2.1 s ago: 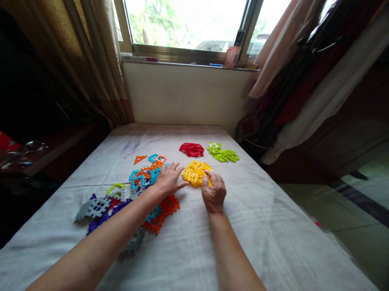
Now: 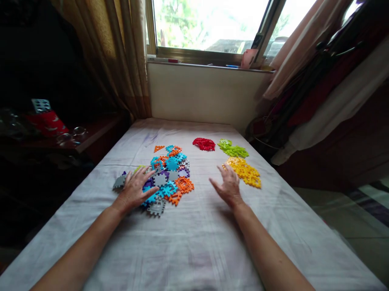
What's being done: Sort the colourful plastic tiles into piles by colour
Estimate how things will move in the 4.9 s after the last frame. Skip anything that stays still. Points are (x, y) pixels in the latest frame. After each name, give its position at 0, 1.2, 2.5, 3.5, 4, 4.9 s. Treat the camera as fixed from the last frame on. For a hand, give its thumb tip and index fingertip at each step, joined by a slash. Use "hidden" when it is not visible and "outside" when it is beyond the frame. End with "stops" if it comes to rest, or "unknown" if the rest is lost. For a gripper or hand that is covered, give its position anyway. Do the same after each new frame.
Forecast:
solid blue square tile: (148, 197) (148, 197) (141, 192) (201, 175) hidden hidden
solid blue square tile: (173, 163) (173, 163) (173, 163) (179, 174) (203, 172) (206, 177)
left hand: (157, 187)/(155, 173) (132, 163)/(133, 162) (120, 168)/(128, 166) (128, 168)/(134, 168) stops
right hand: (212, 181)/(216, 168) (168, 149)/(172, 148) (142, 199)/(143, 186) (182, 181)/(181, 178) (205, 170)/(205, 168) (205, 181)/(205, 176)

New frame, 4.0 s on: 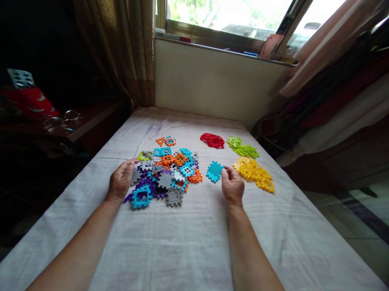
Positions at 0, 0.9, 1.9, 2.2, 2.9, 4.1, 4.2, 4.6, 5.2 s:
blue window tile: (187, 171) (187, 171) (211, 170) (218, 177) (219, 179) hidden hidden hidden hidden
blue frame tile: (179, 184) (179, 184) (179, 184) (179, 184) (180, 186) (219, 178) hidden hidden hidden
right hand: (219, 171)/(217, 168) (216, 181)/(215, 175) (208, 175)/(211, 170) (220, 178)/(221, 175) (186, 187)/(185, 188) (178, 186)/(181, 189) (182, 184)/(185, 191) (176, 182)/(176, 175) (177, 179)/(177, 173)

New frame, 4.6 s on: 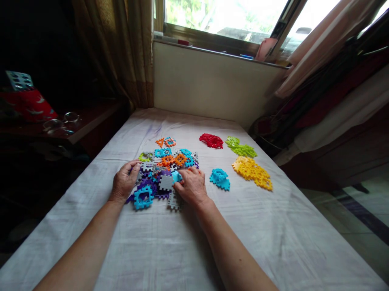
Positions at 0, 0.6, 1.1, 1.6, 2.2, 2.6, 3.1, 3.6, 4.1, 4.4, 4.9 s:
solid blue square tile: (177, 176) (175, 176) (231, 179) (227, 185) (228, 186) (228, 186) (228, 186) hidden hidden hidden hidden
blue frame tile: hidden hidden hidden hidden (157, 175) (159, 174) (173, 169) (225, 178) hidden hidden hidden
blue arch frame tile: (143, 197) (143, 197) (143, 197) (143, 197) (143, 197) (143, 197) (143, 197) (143, 197) (143, 197) (143, 200) (204, 174)
right hand: (177, 181)/(177, 175) (178, 178)/(178, 172) (238, 173)/(235, 172) (232, 176)/(231, 174) (160, 189)/(159, 183) (163, 181)/(162, 177) (177, 173)/(173, 173) (225, 180)/(225, 181) (210, 180)/(208, 178) (150, 209)/(148, 195) (200, 178)/(203, 170)

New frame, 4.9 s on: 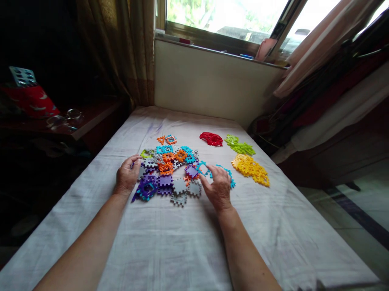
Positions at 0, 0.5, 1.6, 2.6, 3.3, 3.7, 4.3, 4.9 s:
blue frame tile: (146, 190) (146, 190) (145, 188) (224, 175) hidden hidden hidden hidden
grey openwork tile: hidden hidden hidden hidden hidden hidden (173, 163) (204, 167)
right hand: (200, 174)/(204, 167) (208, 178)/(208, 173) (143, 200)/(145, 187) (190, 180)/(193, 170) (176, 166)/(174, 163) (169, 166)/(172, 160) (172, 168)/(174, 161) (204, 169)/(205, 164)

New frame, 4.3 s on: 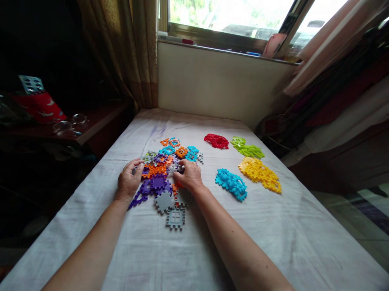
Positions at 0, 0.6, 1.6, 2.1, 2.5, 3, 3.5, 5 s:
grey openwork tile: (177, 167) (210, 171) (216, 176) (219, 178) (219, 178) (219, 178) hidden hidden
grey openwork tile: (199, 157) (199, 157) (199, 157) (199, 157) (199, 157) (215, 161) (202, 171) hidden
right hand: (176, 173)/(178, 165) (209, 174)/(210, 168) (188, 154)/(193, 146) (175, 178)/(175, 170) (200, 162)/(202, 157) (222, 165)/(220, 162) (209, 172)/(206, 171) (184, 179)/(182, 179)

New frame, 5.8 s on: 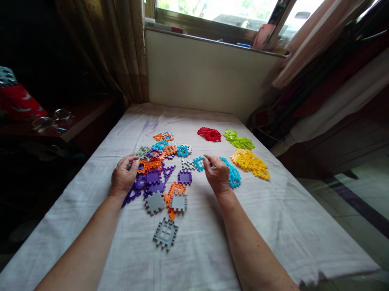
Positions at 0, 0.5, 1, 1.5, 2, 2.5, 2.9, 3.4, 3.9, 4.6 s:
blue window tile: (200, 163) (226, 167) hidden hidden hidden hidden hidden hidden hidden hidden
blue frame tile: (183, 150) (183, 150) (183, 150) (183, 150) (184, 148) (220, 161) hidden hidden hidden hidden
grey window tile: (165, 234) (165, 234) (161, 233) (158, 189) stops
solid grey square tile: (155, 203) (155, 203) (155, 203) (147, 179) stops
orange window tile: (177, 190) (177, 190) (173, 196) (185, 174) (182, 170) stops
pile of blue tiles: (228, 173) (228, 173) (228, 173) (228, 173) (228, 173) (228, 173) (228, 173) (228, 173) (221, 169) (210, 149)
right hand: (205, 159)/(202, 157) (203, 175)/(204, 166) (165, 242)/(160, 201) (156, 196)/(157, 173) (182, 153)/(185, 145) (217, 163)/(220, 156) (200, 157)/(203, 149) (176, 155)/(178, 151) (218, 177)/(226, 163) (205, 154)/(212, 145)

